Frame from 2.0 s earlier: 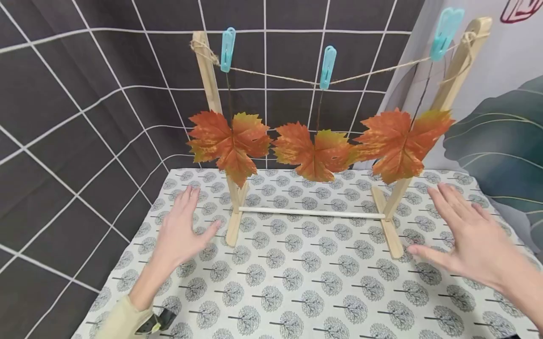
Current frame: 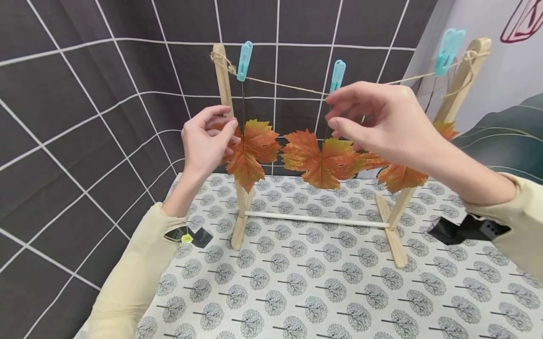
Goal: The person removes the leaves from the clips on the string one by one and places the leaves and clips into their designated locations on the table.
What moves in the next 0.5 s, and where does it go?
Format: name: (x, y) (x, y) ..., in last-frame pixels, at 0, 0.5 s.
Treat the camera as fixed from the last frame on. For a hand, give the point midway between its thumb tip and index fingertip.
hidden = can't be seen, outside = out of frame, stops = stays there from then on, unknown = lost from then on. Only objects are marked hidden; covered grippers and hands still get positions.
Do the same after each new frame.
right hand: (334, 114) (302, 83)

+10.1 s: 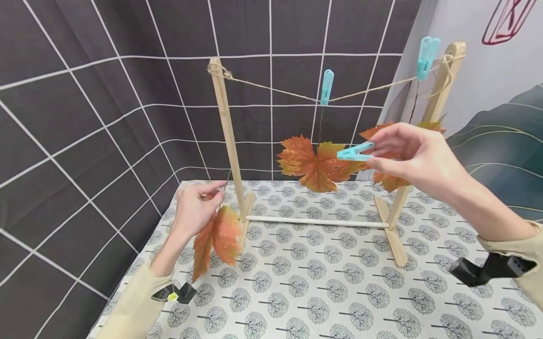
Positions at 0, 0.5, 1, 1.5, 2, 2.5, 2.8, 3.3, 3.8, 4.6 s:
orange maple leaf: (217, 237) (210, 246) (205, 256) (203, 262) (202, 268) (202, 273) (201, 276) (205, 281) (209, 284) (214, 287)
turquoise plastic clip: (356, 153) (373, 174) (383, 189) (389, 206) (393, 219) (394, 230) (395, 237) (394, 247) (393, 253) (392, 258)
left hand: (226, 188) (227, 198) (226, 208) (227, 216) (228, 223) (228, 228) (228, 231) (231, 236) (238, 243) (242, 247)
right hand: (374, 153) (392, 177) (403, 194) (407, 211) (410, 223) (411, 234) (410, 239) (410, 249) (409, 256) (407, 263)

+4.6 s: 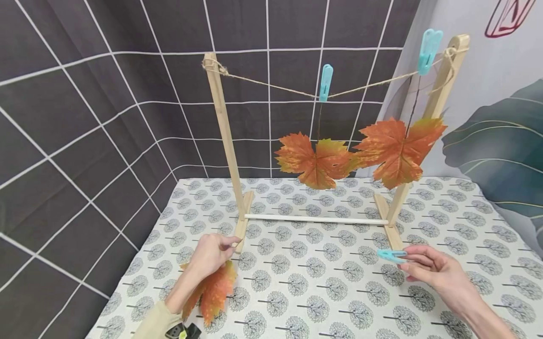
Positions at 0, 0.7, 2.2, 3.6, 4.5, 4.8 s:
turquoise plastic clip: (392, 256) (391, 262) (391, 270) (390, 275) stops
left hand: (241, 247) (245, 250) (250, 259) (251, 257) (262, 210) (268, 194)
right hand: (407, 261) (405, 265) (404, 275) (407, 273) (404, 229) (400, 214)

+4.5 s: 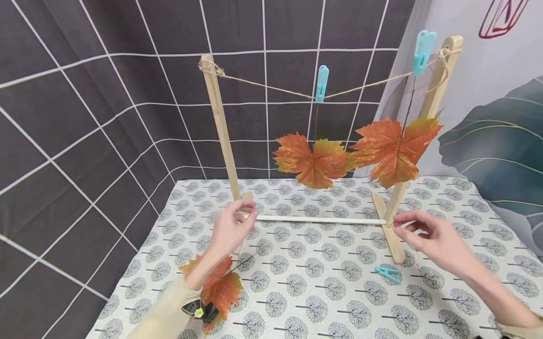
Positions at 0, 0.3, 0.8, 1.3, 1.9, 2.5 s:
left hand: (260, 211) (266, 194) (278, 173) (289, 156) (300, 141) (309, 134)
right hand: (401, 228) (397, 213) (390, 194) (382, 169) (372, 144) (367, 115)

